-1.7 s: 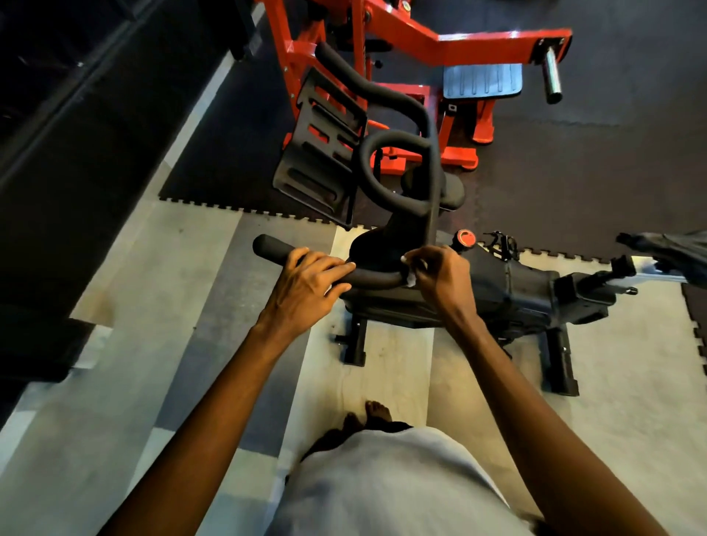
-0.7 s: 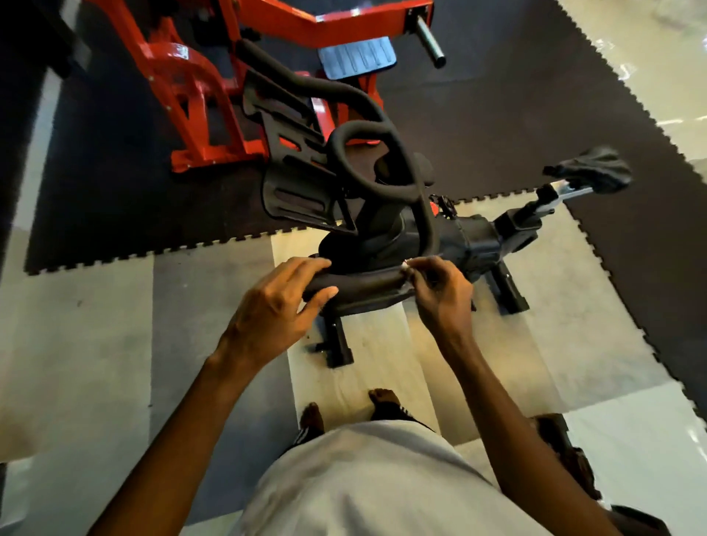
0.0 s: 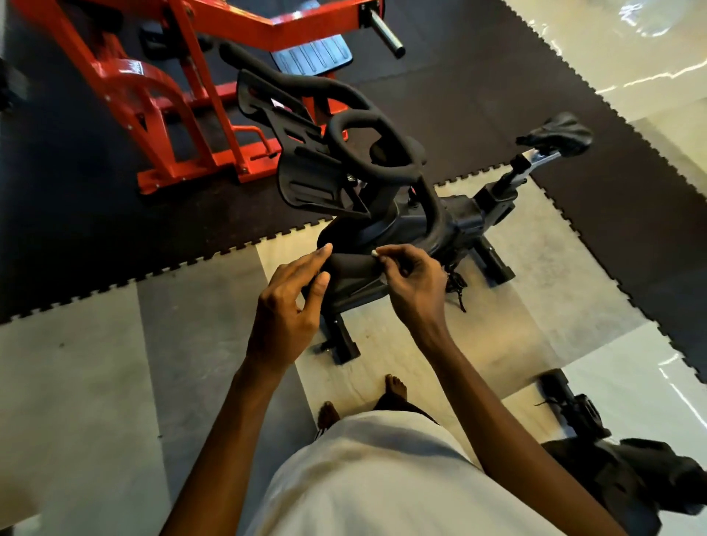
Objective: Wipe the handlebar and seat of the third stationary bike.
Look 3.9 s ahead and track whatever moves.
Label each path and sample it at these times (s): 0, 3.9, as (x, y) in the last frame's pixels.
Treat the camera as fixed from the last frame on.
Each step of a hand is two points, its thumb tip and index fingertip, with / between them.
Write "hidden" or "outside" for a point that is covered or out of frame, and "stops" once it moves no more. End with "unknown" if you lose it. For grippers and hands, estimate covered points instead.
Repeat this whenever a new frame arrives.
small white wet wipe: (377, 255) (417, 150)
left hand: (322, 275)/(322, 244) (405, 237)/(392, 246)
right hand: (386, 262)/(380, 251) (417, 138)/(410, 144)

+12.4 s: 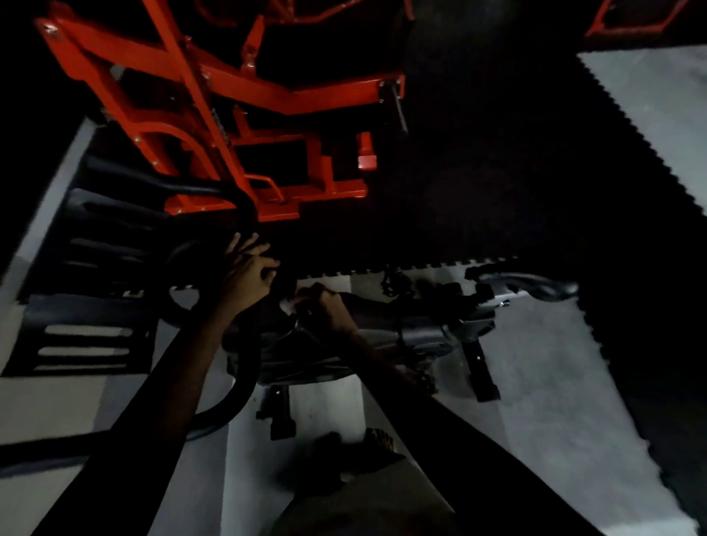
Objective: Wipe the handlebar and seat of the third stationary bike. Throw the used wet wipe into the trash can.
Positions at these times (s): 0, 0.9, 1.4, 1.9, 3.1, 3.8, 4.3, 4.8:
left hand: (266, 274)/(271, 266) (468, 271)/(472, 259) (486, 274)/(486, 266) (477, 274)/(481, 265) (504, 277)/(492, 275) (512, 278)/(515, 262) (514, 279)/(514, 264) (550, 265)/(551, 259)
right hand: (342, 280)/(344, 279) (552, 302)/(545, 307) (552, 295)/(546, 290) (510, 292)/(513, 291) (528, 258)/(527, 259) (529, 289)/(540, 287) (542, 293)/(545, 295) (614, 363)/(607, 345)

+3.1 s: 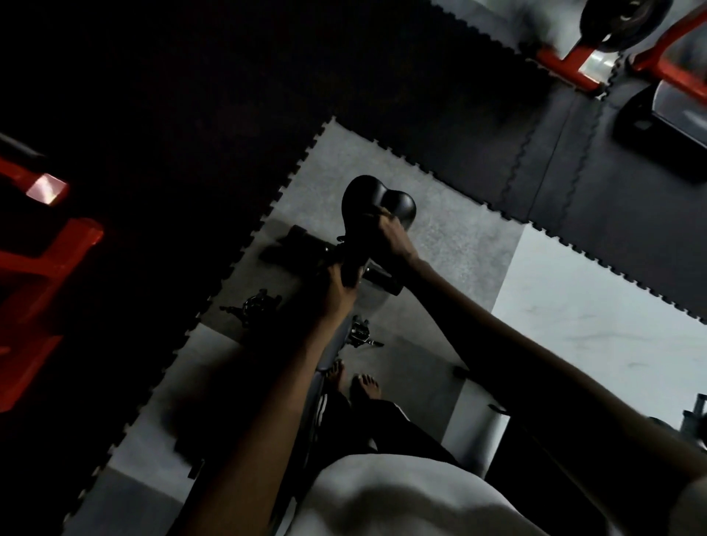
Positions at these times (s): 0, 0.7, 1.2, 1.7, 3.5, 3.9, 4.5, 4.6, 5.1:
left hand: (361, 272)/(345, 272) (365, 260)/(348, 234) (368, 260)/(349, 235) (382, 216)/(374, 201) unknown
right hand: (361, 230)/(359, 227) (385, 250)/(390, 238) (395, 241)/(398, 238) (495, 257)/(476, 242) unknown

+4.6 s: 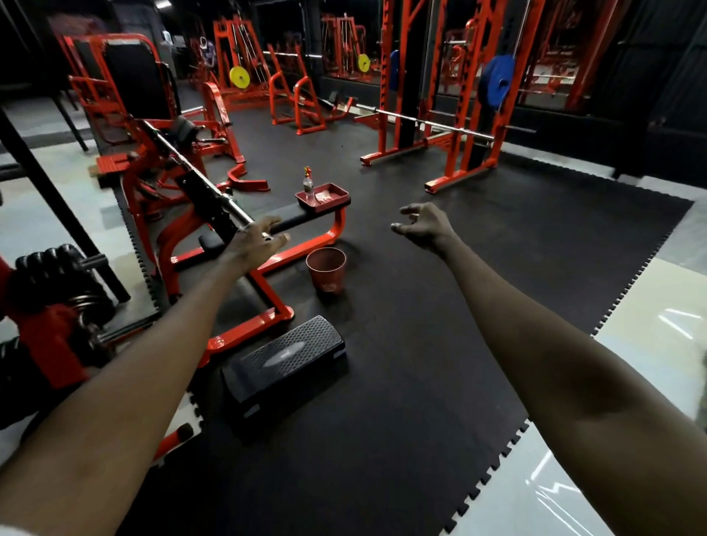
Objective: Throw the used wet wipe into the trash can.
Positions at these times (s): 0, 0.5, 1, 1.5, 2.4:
small white wet wipe: (413, 218) (402, 160) (381, 144) (352, 142) (328, 213)
left hand: (289, 235)/(282, 219) (321, 179)/(313, 171) (316, 156)/(308, 150) (304, 157)/(297, 154) (301, 219)/(297, 220)
right hand: (391, 224)/(402, 212) (388, 167)/(394, 161) (371, 147)/(374, 143) (346, 147)/(347, 145) (324, 215)/(325, 217)

